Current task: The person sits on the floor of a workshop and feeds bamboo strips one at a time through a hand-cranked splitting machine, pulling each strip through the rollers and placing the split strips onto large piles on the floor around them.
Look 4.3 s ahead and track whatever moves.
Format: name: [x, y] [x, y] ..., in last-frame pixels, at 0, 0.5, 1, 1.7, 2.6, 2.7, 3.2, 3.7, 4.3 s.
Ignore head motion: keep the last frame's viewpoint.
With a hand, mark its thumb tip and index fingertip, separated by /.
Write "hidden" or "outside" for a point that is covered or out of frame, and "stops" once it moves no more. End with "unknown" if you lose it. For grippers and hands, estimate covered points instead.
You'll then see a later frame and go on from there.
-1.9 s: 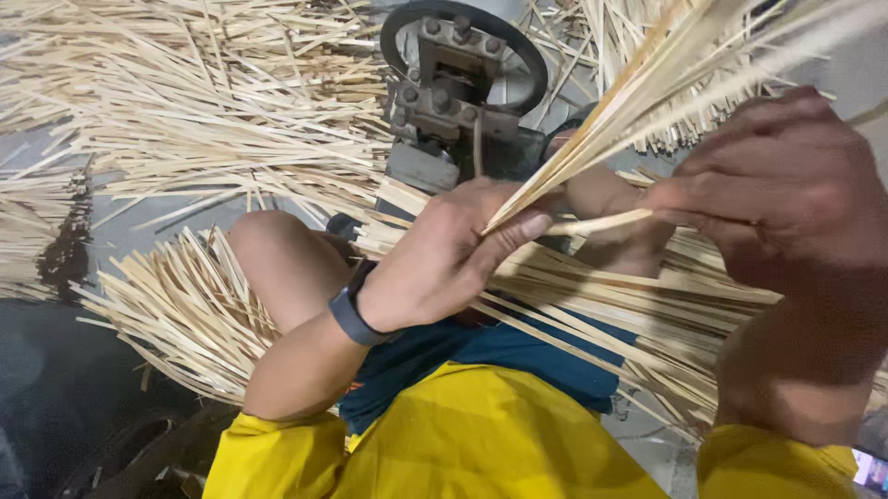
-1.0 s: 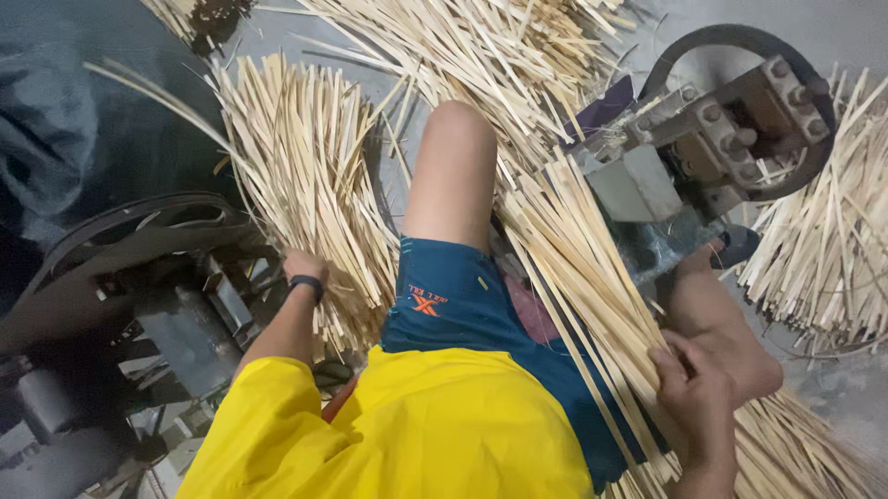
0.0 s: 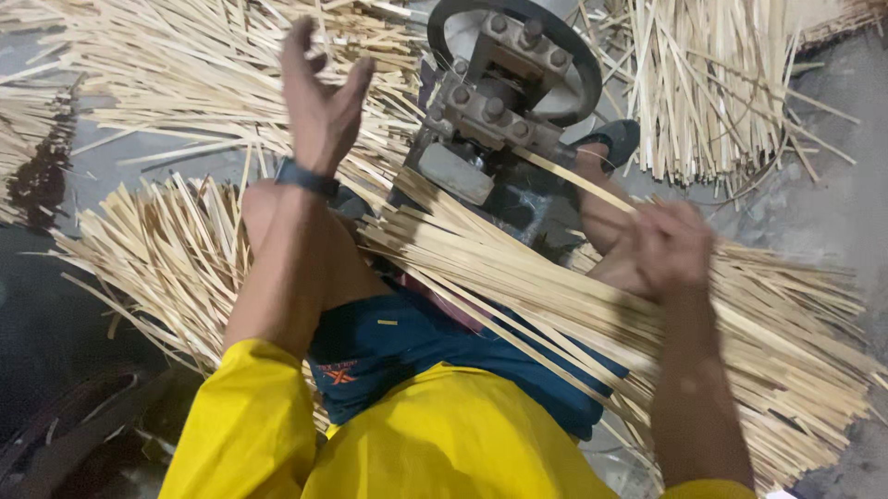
flat bamboo strip: [576, 182] [548, 160] hidden hidden hidden hidden hidden hidden hidden
orange-tinted bamboo strip: hidden hidden [609, 187] [554, 162] hidden hidden hidden hidden hidden
small bunch of split bamboo strips: hidden hidden hidden hidden [555, 174] [547, 175] [414, 90] [357, 83] [362, 88]
flat bamboo strip: hidden hidden hidden hidden hidden hidden hidden [605, 193] [553, 174]
left hand: [365, 65]/[302, 23] [355, 35]/[324, 20] [381, 47]/[372, 37] [388, 43]/[389, 44] [401, 46]/[398, 47] [401, 46]/[400, 48] [379, 40]/[394, 48] [329, 24]/[356, 27] [345, 26]/[370, 35]
right hand: [641, 218]/[640, 210] [572, 262]/[574, 258] [680, 234]/[683, 230] [551, 257]/[554, 251] [601, 208]/[612, 196] [588, 201]/[598, 190] [566, 254]/[570, 243] [681, 230]/[682, 240] [567, 218]/[576, 202]

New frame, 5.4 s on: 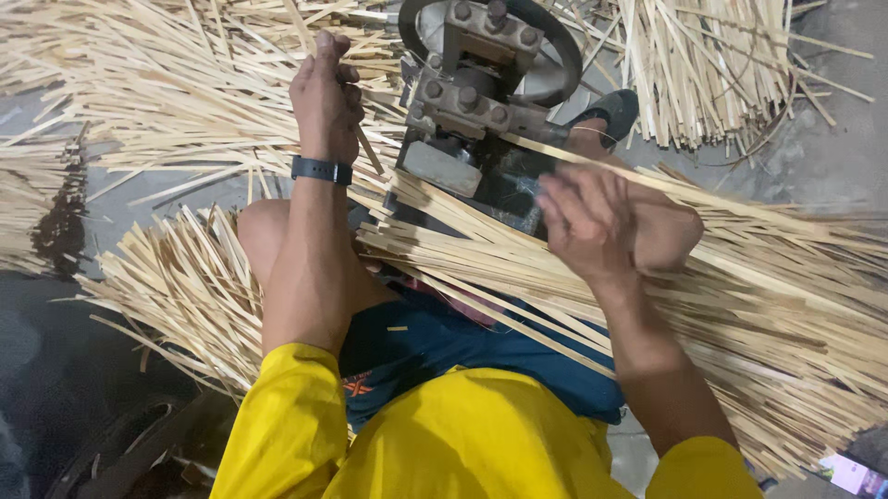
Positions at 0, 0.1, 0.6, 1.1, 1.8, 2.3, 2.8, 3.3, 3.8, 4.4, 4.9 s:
small bunch of split bamboo strips: [333, 90] [330, 93] [337, 91] [339, 87] [344, 87] [341, 86] [345, 84] [343, 84] [342, 84] [334, 82] [315, 77]
flat bamboo strip: hidden hidden [537, 206] [556, 152] hidden hidden hidden hidden hidden hidden hidden
orange-tinted bamboo strip: hidden hidden hidden hidden [559, 246] [586, 160] [570, 143] hidden hidden hidden hidden
flat bamboo strip: hidden hidden hidden hidden hidden hidden hidden [514, 211] [583, 204] [551, 152] hidden
left hand: [321, 34]/[346, 44] [321, 34]/[346, 44] [327, 31]/[350, 43] [340, 31]/[353, 52] [349, 35]/[359, 50] [347, 35]/[356, 53] [350, 37]/[361, 54] [348, 35]/[361, 53] [348, 36]/[359, 50] [320, 26]/[353, 44] [300, 28]/[323, 33]
right hand: [545, 201]/[546, 185] [536, 225]/[538, 213] [601, 224]/[600, 217] [608, 170]/[615, 183] [576, 253]/[579, 252] [669, 179]/[670, 177] [529, 253]/[533, 241] [578, 235]/[576, 228] [671, 218]/[671, 208] [587, 180]/[586, 163] [616, 222]/[615, 218]

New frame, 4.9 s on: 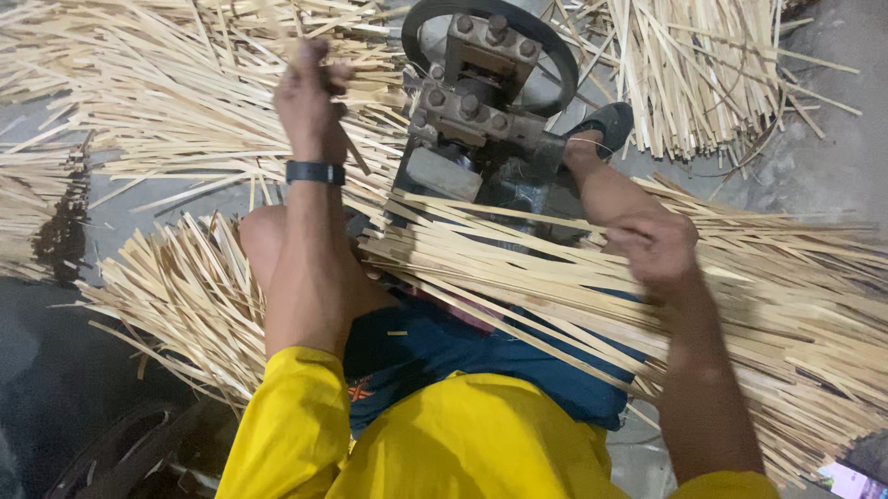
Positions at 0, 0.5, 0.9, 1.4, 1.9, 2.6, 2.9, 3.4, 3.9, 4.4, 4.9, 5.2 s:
small bunch of split bamboo strips: [319, 90] [311, 91] [320, 93] [328, 96] [327, 96] [331, 92] [329, 94] [334, 96] stops
flat bamboo strip: [520, 215] [603, 178] [560, 164] hidden hidden hidden hidden hidden hidden hidden hidden hidden
flat bamboo strip: hidden hidden hidden hidden [536, 222] [590, 178] [598, 177] hidden hidden hidden hidden hidden
flat bamboo strip: hidden hidden hidden hidden hidden hidden hidden [558, 209] [592, 178] [581, 175] hidden hidden
left hand: [306, 43]/[328, 48] [300, 40]/[327, 57] [313, 43]/[336, 60] [324, 45]/[344, 63] [328, 46]/[344, 66] [336, 45]/[348, 70] [333, 48]/[346, 72] [338, 48]/[350, 72] [334, 49]/[347, 72] [338, 52]/[348, 74] stops
right hand: [612, 231]/[611, 227] [698, 195]/[708, 199] [610, 201]/[612, 186] [576, 237]/[576, 230] [595, 235]/[596, 228] [636, 196]/[639, 185] [547, 215]/[541, 201] [642, 222]/[640, 223] [673, 202]/[683, 210] [546, 242]/[547, 228] [644, 234]/[647, 222] [653, 247]/[658, 241]

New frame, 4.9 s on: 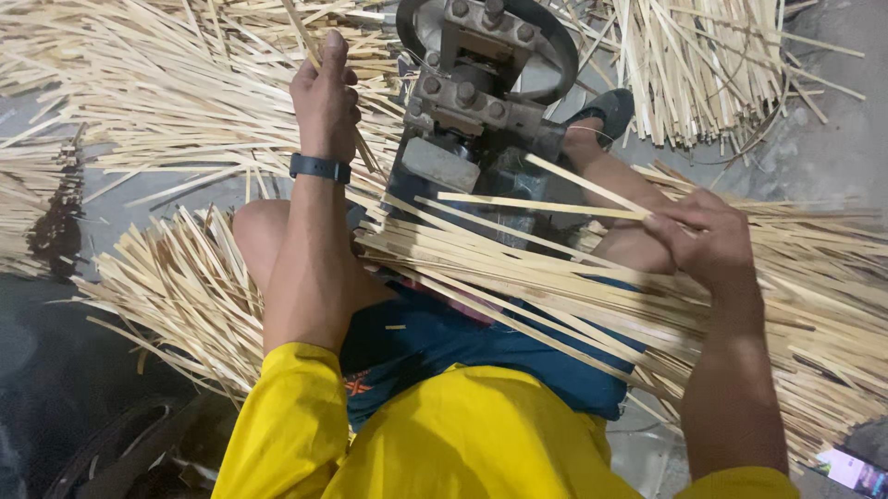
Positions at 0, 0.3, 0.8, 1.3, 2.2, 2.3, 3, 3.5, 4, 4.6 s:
small bunch of split bamboo strips: [327, 83] [329, 85] [333, 85] [334, 94] [258, 83] [249, 80] [465, 129] [315, 94] [261, 98] [279, 98]
flat bamboo strip: [541, 205] [549, 213] [587, 167] [552, 156] hidden hidden hidden hidden hidden hidden
flat bamboo strip: [590, 186] [586, 202] [622, 164] [586, 165] [593, 163] [590, 163] [547, 186] [457, 66] hidden hidden
left hand: [332, 35]/[343, 61] [336, 38]/[345, 63] [341, 40]/[350, 66] [359, 52]/[349, 89] [252, 34]/[273, 48] [244, 37]/[264, 49] [450, 175]/[457, 181] [319, 95]/[334, 111] [240, 51]/[266, 45] [290, 61]/[308, 43]
right hand: [644, 223]/[647, 211] [653, 236]/[658, 229] [680, 209]/[690, 206] [620, 195]/[636, 187] [656, 196]/[661, 181] [652, 193]/[658, 178] [627, 194]/[640, 204] [866, 153]/[862, 158] [573, 251]/[571, 239] [683, 208]/[688, 205]

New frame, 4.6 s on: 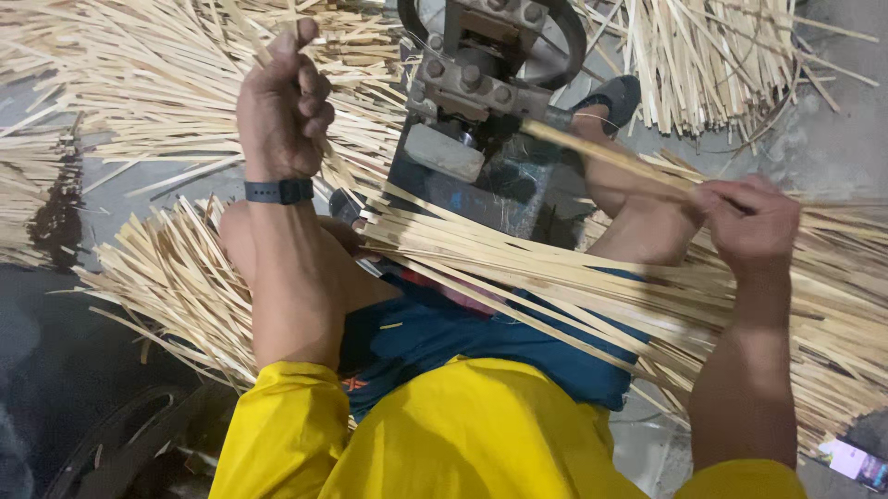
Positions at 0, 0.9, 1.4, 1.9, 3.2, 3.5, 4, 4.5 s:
small bunch of split bamboo strips: [277, 83] [266, 82] [276, 84] [293, 84] [244, 91] [282, 88] [295, 92] [305, 94]
flat bamboo strip: [608, 157] [554, 134] hidden hidden hidden hidden hidden hidden
flat bamboo strip: hidden hidden hidden hidden [545, 199] [615, 162] [624, 147] hidden
left hand: [288, 44]/[306, 25] [263, 34]/[284, 39] [261, 38]/[275, 26] [280, 39]/[296, 30] [212, 37]/[249, 29] [246, 32]/[284, 30] [267, 35]/[307, 39] [288, 38]/[312, 40]
right hand: [691, 197]/[696, 194] [598, 179]/[603, 166] [585, 257]/[584, 251] [617, 230]/[617, 231] [623, 221]/[627, 210] [706, 199]/[719, 189] [552, 225]/[554, 205] [625, 209]/[632, 208]

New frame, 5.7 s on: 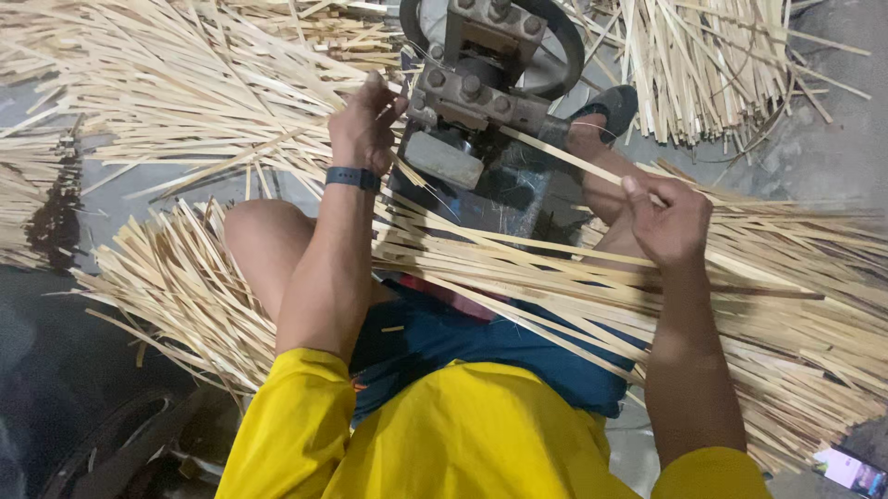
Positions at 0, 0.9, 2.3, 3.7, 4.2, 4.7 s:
long bundle of flat bamboo strips: [569, 280] [569, 280] [569, 280] [554, 285] [551, 270] [548, 256]
small bunch of split bamboo strips: [354, 111] [308, 98] [185, 114] [293, 137] [331, 164] [290, 138]
flat bamboo strip: hidden [545, 214] [521, 362] [619, 365] hidden hidden
left hand: [369, 73]/[381, 82] [260, 33]/[291, 25] [204, 64]/[216, 80] [304, 121]/[309, 132] [360, 153]/[352, 170] [291, 128]/[305, 130]
right hand: [627, 181]/[636, 179] [628, 233]/[635, 228] [618, 347]/[603, 325] [672, 350]/[683, 341] unknown

